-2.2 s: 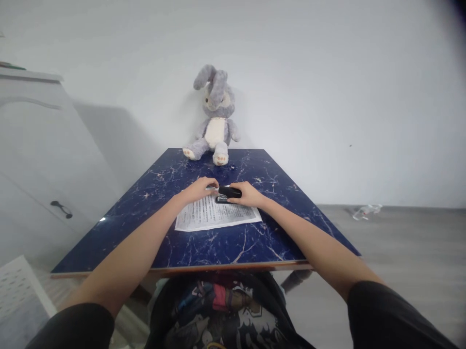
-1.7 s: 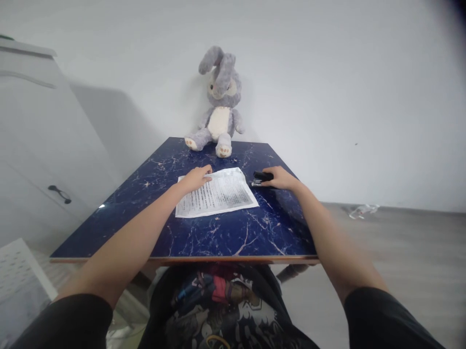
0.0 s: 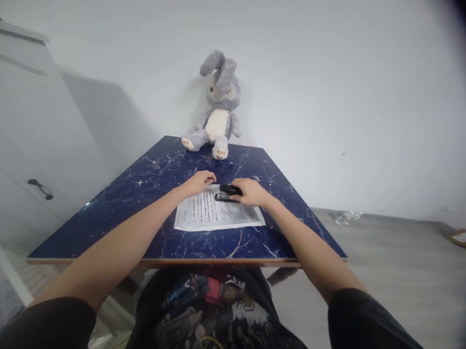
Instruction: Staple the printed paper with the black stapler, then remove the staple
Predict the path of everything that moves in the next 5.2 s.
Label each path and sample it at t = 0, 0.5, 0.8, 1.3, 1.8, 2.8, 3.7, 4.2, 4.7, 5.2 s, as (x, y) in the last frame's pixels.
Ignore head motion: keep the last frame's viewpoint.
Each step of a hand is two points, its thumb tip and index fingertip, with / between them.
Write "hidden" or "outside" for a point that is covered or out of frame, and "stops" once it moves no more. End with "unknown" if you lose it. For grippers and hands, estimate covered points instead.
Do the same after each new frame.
black stapler: (229, 192) (282, 201) (273, 182) (207, 176) (218, 184) (232, 191) (228, 181) (231, 175) (225, 192) (227, 192)
printed paper: (218, 210) (280, 220) (279, 198) (215, 191) (216, 205) (216, 210) stops
left hand: (211, 181)/(216, 184) (204, 177)/(211, 179) (205, 174)/(211, 175) (179, 160)/(187, 155) (195, 173)/(204, 172) (207, 175)/(212, 175) (202, 164)/(210, 170) (202, 172)/(205, 167) (222, 175)/(223, 166) (207, 166)/(209, 165)
right hand: (232, 197)/(234, 192) (289, 201)/(282, 200) (273, 183)/(270, 184) (210, 174)/(205, 177) (226, 189)/(221, 186) (242, 192)/(234, 194) (234, 185)/(224, 179) (235, 178)/(231, 172) (223, 185)/(225, 169) (243, 173)/(239, 169)

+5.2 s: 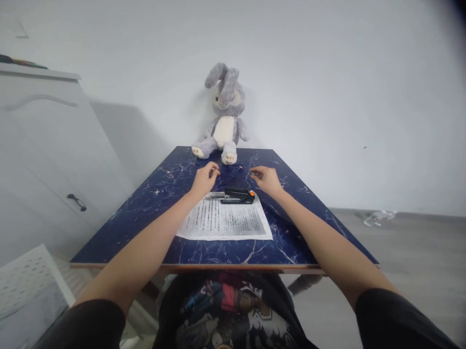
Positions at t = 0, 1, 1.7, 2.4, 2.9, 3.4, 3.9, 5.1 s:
black stapler: (238, 197) (238, 197) (242, 188) (242, 189) (245, 188) (243, 187) (265, 179) (271, 198)
left hand: (217, 172)/(219, 171) (208, 178)/(208, 178) (228, 187)/(233, 184) (228, 192)/(231, 191) (228, 194)/(233, 190) (236, 193)/(234, 182) (228, 193)/(227, 191) (224, 188)/(224, 188)
right hand: (253, 176)/(249, 173) (247, 181)/(245, 181) (243, 193)/(241, 187) (242, 193)/(240, 188) (244, 193)/(241, 187) (236, 193)/(236, 186) (260, 183)/(260, 179) (257, 193)/(261, 197)

